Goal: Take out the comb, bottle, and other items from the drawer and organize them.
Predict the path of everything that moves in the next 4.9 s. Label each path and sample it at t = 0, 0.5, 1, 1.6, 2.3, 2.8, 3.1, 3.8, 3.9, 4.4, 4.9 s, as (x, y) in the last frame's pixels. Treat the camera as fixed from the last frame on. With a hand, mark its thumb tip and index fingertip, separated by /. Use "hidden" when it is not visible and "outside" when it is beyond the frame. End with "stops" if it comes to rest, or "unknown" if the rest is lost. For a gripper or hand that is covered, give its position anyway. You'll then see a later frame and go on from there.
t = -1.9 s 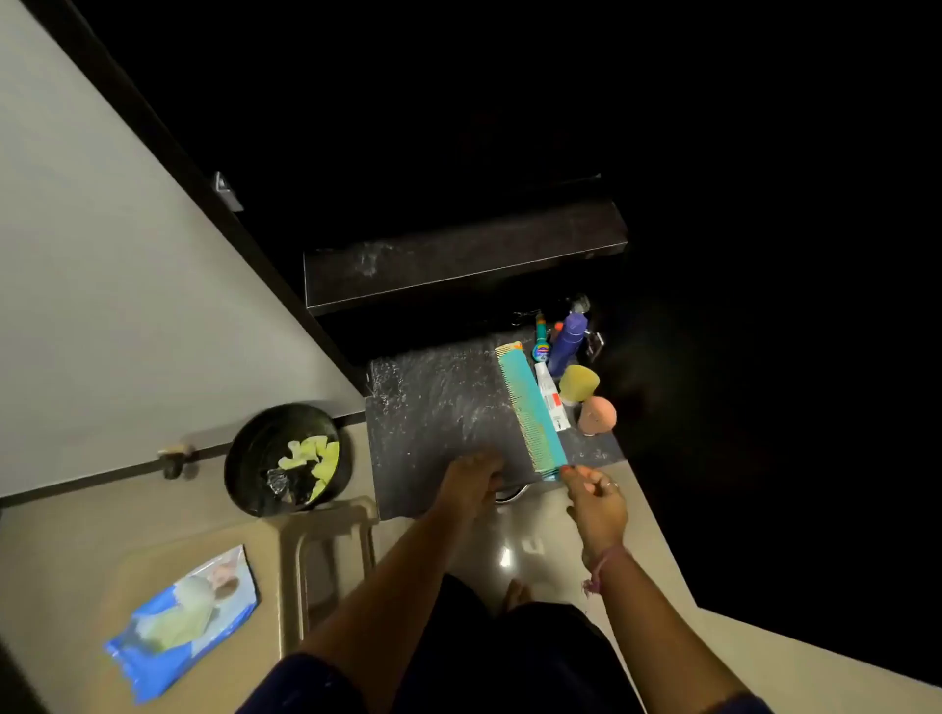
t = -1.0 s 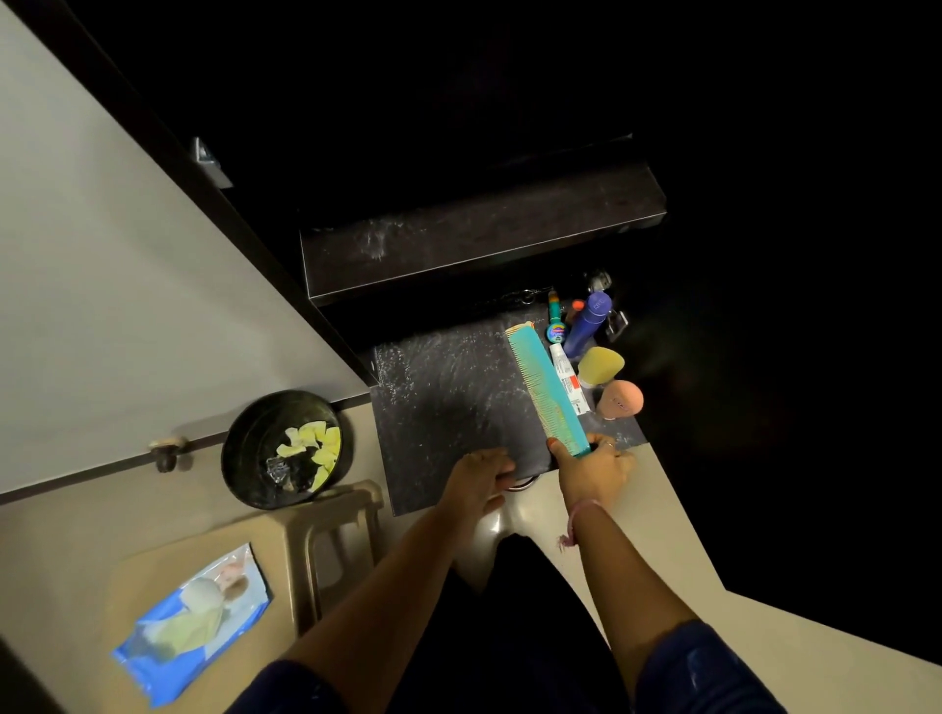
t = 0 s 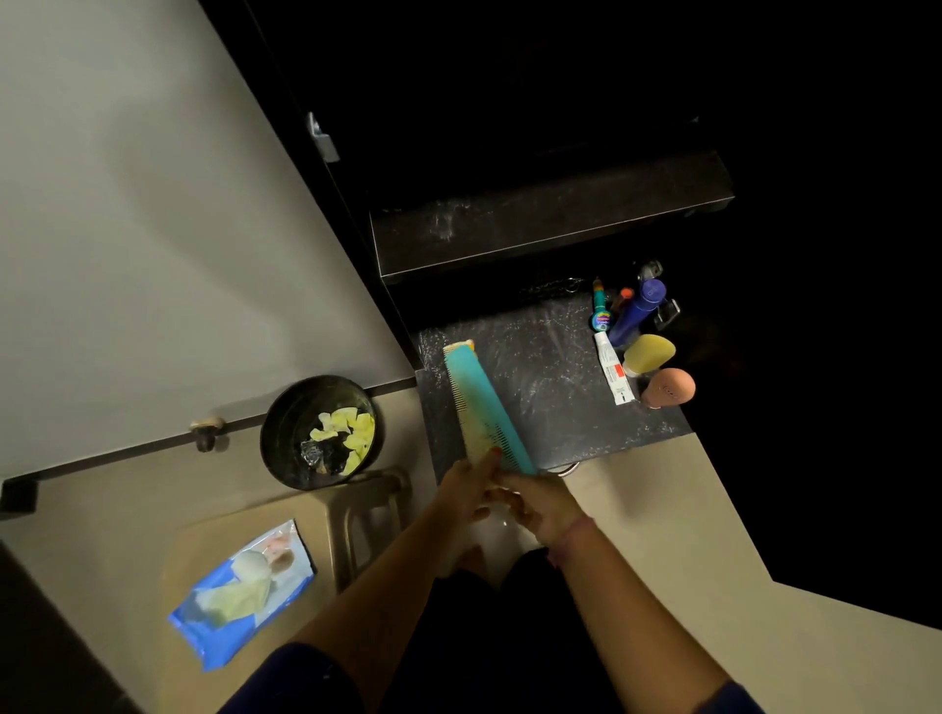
teal comb: (489, 411) (468, 402) (521, 399) stops
yellow patterned comb: (471, 418) (448, 422) (455, 396) stops
yellow tube: (648, 355) (648, 355) (648, 355) (663, 355) (501, 371) (500, 384) (492, 382) stops
peach tube: (668, 389) (668, 389) (668, 389) (668, 383) (511, 413) (506, 420) stops
blue bottle: (637, 311) (637, 311) (637, 311) (637, 311) (637, 311) (637, 311) (637, 311) (637, 311) (641, 302) (615, 293) (490, 332)
left hand: (496, 455)/(503, 468) (448, 456)/(440, 470) (586, 400)/(560, 358) (653, 346)/(653, 331) (498, 361)/(501, 343) (496, 378)/(496, 361) (495, 393)/(502, 357) (647, 314)/(620, 271) (658, 315)/(636, 274) (625, 298)/(622, 270) (496, 334)/(493, 308)
right hand: (489, 477)/(494, 471) (466, 459)/(481, 452) (658, 410)/(694, 418) (656, 388)/(677, 379) (508, 420)/(509, 404) (504, 431)/(505, 407) (579, 431)/(570, 403) (617, 358)/(635, 354) (618, 349)/(643, 345) (590, 317)/(621, 295) (506, 345)/(500, 330)

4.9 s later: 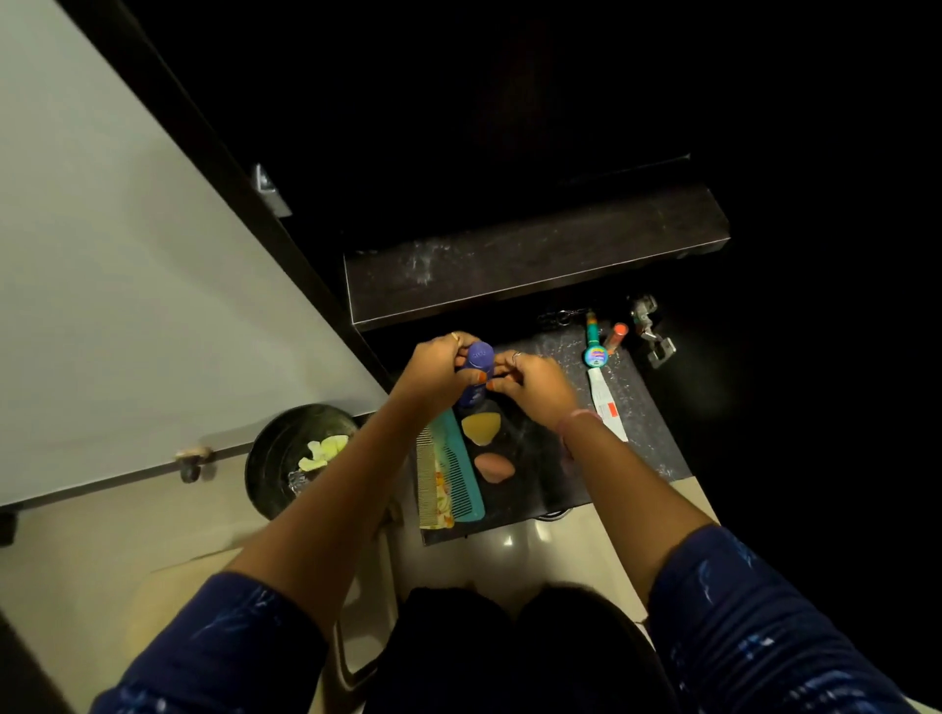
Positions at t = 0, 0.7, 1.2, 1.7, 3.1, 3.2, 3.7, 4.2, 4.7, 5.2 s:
white ointment tube: (606, 405) (599, 390) (603, 399) (603, 410) (513, 466) stops
small round jar with colourful lid: (595, 356) (595, 356) (595, 356) (598, 353) (444, 436) stops
left hand: (481, 376)/(478, 348) (505, 373)/(489, 322) (588, 362)/(575, 352) (601, 364)/(585, 336) (437, 434)/(428, 434) (437, 433)/(431, 434) (439, 432)/(438, 436) (438, 397)/(435, 395) (598, 348)/(589, 331) (595, 328)/(579, 338)
right hand: (493, 386)/(487, 370) (594, 409)/(599, 400) (599, 411)/(618, 408) (600, 411)/(604, 414) (529, 486)/(521, 471) (529, 485)/(522, 471) (521, 480)/(524, 460) (588, 433)/(598, 417) (599, 350)/(627, 342) (609, 339)/(619, 330)

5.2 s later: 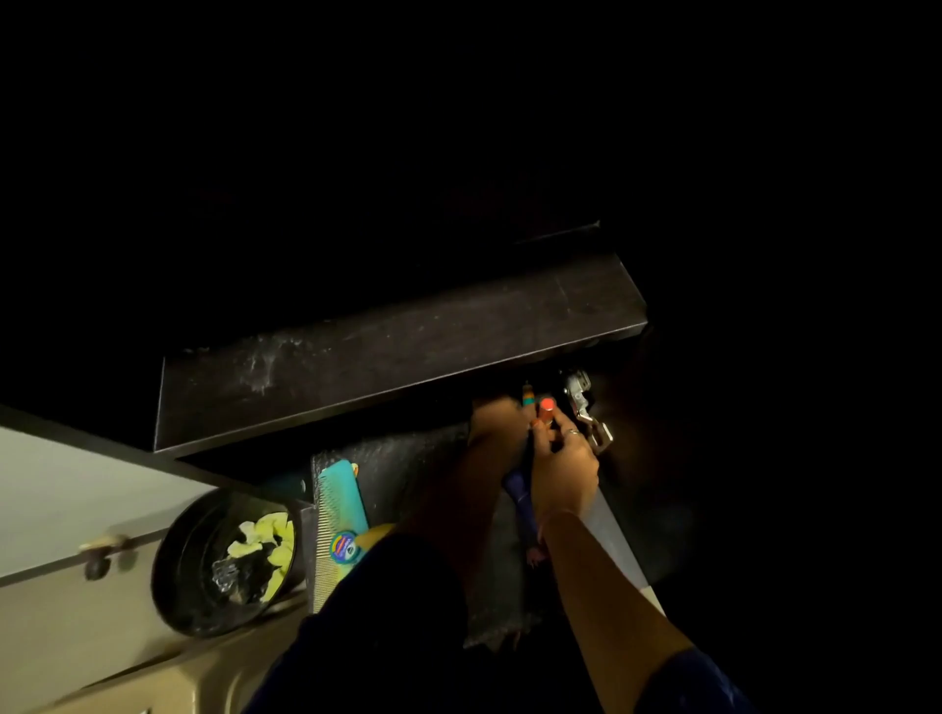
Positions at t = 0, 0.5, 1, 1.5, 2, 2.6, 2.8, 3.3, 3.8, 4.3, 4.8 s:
blue bottle: (520, 498) (520, 498) (520, 498) (520, 498) (529, 514) (417, 456) (363, 462) (353, 465) (362, 476) stops
slim teal-labelled bottle: (528, 399) (471, 396) hidden hidden hidden hidden hidden hidden hidden hidden hidden
orange-capped lip balm stick: (546, 409) (515, 411) (379, 432) (360, 434) (352, 440) stops
left hand: (530, 404)/(515, 413) (480, 407)/(456, 399) (326, 445)/(324, 446) (328, 449)/(328, 448) (326, 479)/(314, 469) (293, 503)/(309, 505) (292, 519)/(304, 510) (289, 531)/(303, 518) (300, 534)/(309, 518) (292, 577)/(303, 565) outside
right hand: (543, 418)/(557, 406) (508, 427)/(513, 417) (373, 423)/(388, 436) (347, 436)/(367, 417) (535, 536)/(555, 490) (414, 466)/(427, 433) (373, 476)/(374, 449) (367, 495)/(366, 459) (403, 486)/(383, 446) (421, 424)/(407, 413) (66, 688)/(45, 677)

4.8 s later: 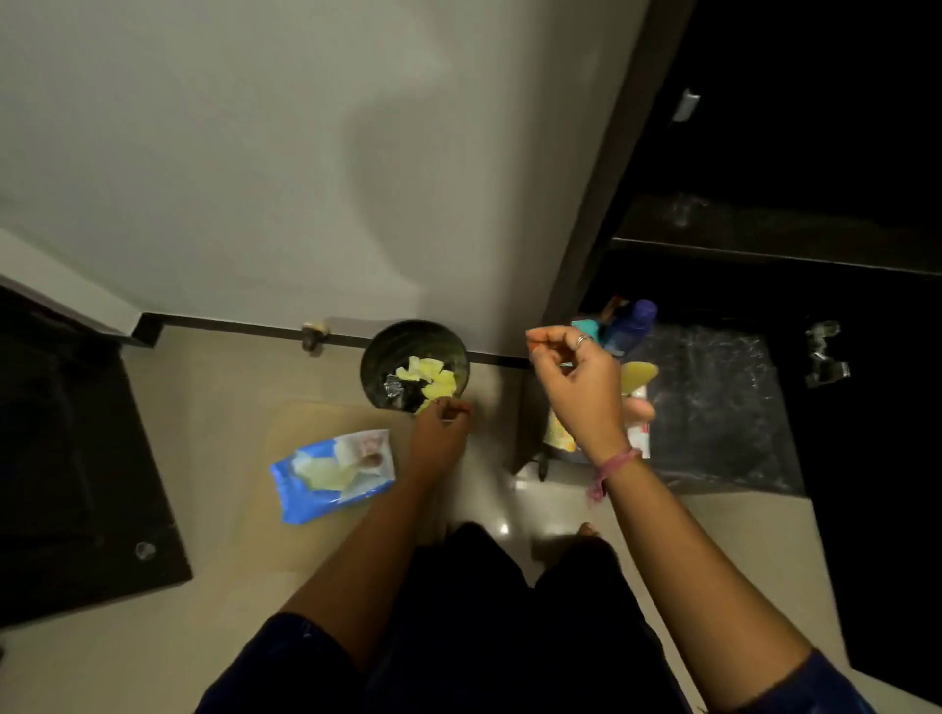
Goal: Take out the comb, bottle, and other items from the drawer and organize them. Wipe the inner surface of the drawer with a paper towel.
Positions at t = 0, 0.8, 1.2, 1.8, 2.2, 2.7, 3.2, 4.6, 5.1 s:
pale yellow paper wipe: (324, 473) (324, 473) (321, 473) (454, 475) (631, 507) (776, 453) (749, 318) (774, 342) (778, 428)
left hand: (466, 415)/(474, 410) (314, 496)/(313, 488) (296, 482)/(297, 485) (436, 464)/(452, 455) (639, 493)/(650, 471) (727, 466)/(726, 468) (658, 483)/(658, 482) (622, 472)/(623, 469) (625, 472)/(629, 469)
right hand: (539, 346)/(529, 336) (339, 469)/(359, 468) (326, 482)/(332, 486) (459, 505)/(460, 471) (647, 518)/(635, 503) (803, 464)/(804, 434) (779, 326)/(768, 324) (802, 357)/(796, 333) (799, 476)/(787, 438)

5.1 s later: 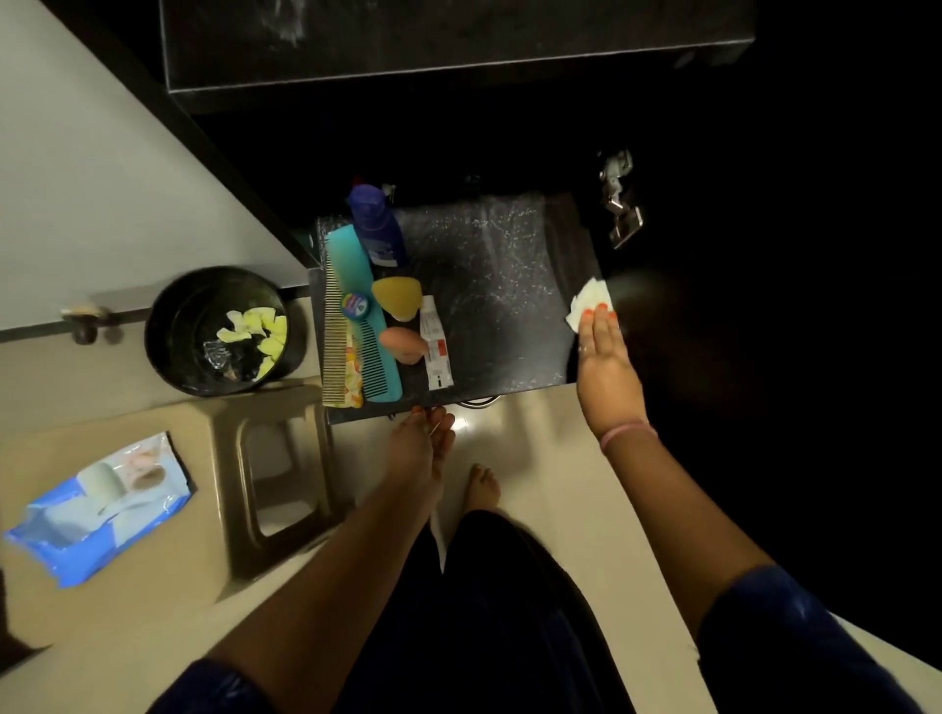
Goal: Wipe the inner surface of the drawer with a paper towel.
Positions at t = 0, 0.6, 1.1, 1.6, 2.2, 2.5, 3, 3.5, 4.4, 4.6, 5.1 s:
pale yellow paper wipe: (589, 303) (538, 147) (538, 268) (561, 251) (531, 197) (527, 358) (525, 156) (528, 379) (491, 321) (518, 427) (437, 180)
right hand: (607, 358)/(596, 314) (560, 179)/(551, 170) (559, 308)/(539, 267) (588, 260)/(569, 254) (542, 231)/(534, 191) (548, 398)/(518, 364) (547, 175)/(541, 165) (540, 403)/(514, 387) (523, 340)/(492, 317) (539, 440)/(517, 432) (457, 178)/(447, 160)

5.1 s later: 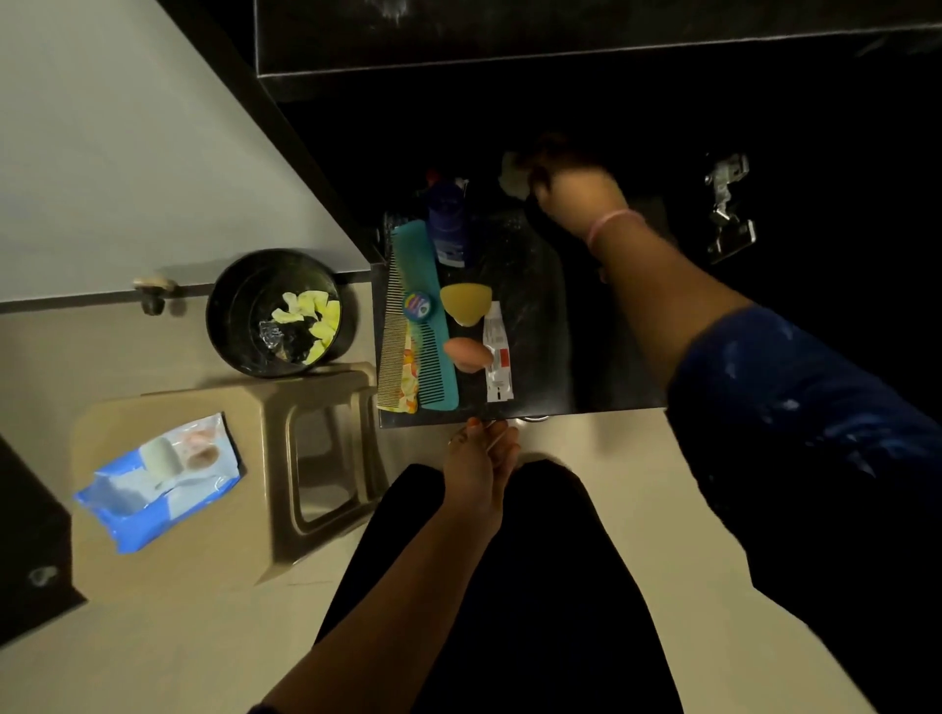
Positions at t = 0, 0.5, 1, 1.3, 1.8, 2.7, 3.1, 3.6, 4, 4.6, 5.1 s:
pale yellow paper wipe: (515, 175) (565, 392) (505, 185) (522, 254) (581, 256) (583, 250) (509, 187) (658, 168) (659, 224) (674, 322) (641, 398)
left hand: (481, 422)/(495, 414) (481, 430)/(489, 416) (483, 429)/(504, 418) (480, 430)/(494, 419) (472, 428)/(487, 415) (467, 435)/(480, 418) (476, 425)/(495, 423) (481, 424)/(501, 420) unknown
right hand: (538, 174)/(528, 154) (591, 421)/(556, 393) (526, 200)/(512, 186) (532, 281)/(514, 254) (629, 285)/(592, 258) (619, 273)/(594, 249) (537, 206)/(512, 173) (655, 202)/(658, 189) (646, 262)/(668, 221) (684, 371)/(697, 316) (669, 398)/(676, 391)

